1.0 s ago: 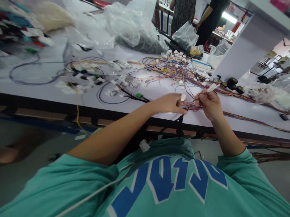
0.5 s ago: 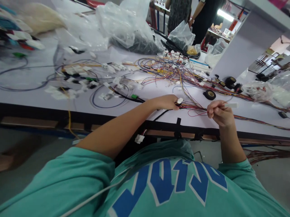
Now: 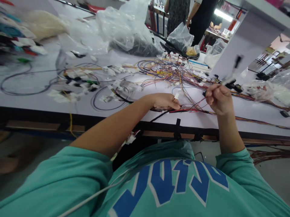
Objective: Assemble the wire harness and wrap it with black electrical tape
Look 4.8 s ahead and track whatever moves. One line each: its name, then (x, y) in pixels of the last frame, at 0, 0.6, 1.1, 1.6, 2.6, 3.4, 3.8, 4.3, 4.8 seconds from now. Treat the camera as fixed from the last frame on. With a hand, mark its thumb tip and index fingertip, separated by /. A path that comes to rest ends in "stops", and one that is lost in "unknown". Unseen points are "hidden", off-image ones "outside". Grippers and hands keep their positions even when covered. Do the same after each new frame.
multicolored wire harness with white connectors: (186, 108) (179, 110) (177, 110) (177, 108) (164, 107) (173, 107) (175, 107) (174, 108) (174, 110)
left hand: (179, 112)/(178, 110) (167, 84)/(168, 87) (160, 85)/(160, 95) (157, 82)/(160, 89) (148, 87)/(147, 85) (149, 90)/(143, 91) (149, 91)/(143, 90) (145, 101)/(146, 91) (146, 101)/(145, 97)
right hand: (215, 92)/(209, 93) (178, 125)/(174, 123) (177, 94)/(181, 97) (191, 85)/(191, 86) (155, 89)/(162, 96) (183, 94)/(181, 97) (184, 103)/(184, 106) (182, 107)/(179, 105) (182, 108)/(179, 106)

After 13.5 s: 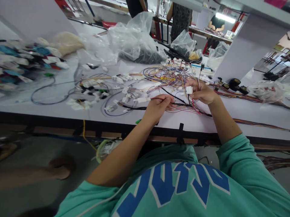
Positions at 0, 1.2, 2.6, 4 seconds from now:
left hand: (172, 98)/(173, 100) (185, 109)/(183, 116) (182, 111)/(181, 113) (164, 89)/(163, 90)
right hand: (189, 98)/(186, 88) (186, 97)/(180, 87) (187, 106)/(173, 95) (163, 85)/(160, 84)

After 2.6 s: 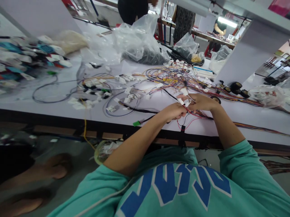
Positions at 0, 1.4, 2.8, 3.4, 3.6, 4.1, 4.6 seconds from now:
multicolored wire harness with white connectors: (187, 110) (180, 109) (181, 110) (182, 113) (179, 112) (173, 114) (175, 113)
left hand: (184, 113)/(183, 115) (167, 91)/(166, 92) (174, 100)/(169, 97) (177, 116)/(175, 117) (169, 93)/(166, 97) (161, 90)/(157, 95) (163, 89)/(159, 89)
right hand: (189, 108)/(176, 97) (166, 87)/(163, 86) (170, 90)/(171, 93) (174, 87)/(174, 91) (166, 95)/(167, 98) (163, 101)/(164, 105) (167, 97)/(166, 100)

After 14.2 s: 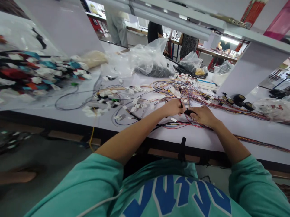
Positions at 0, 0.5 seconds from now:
roll of black electrical tape: (190, 113) (178, 118)

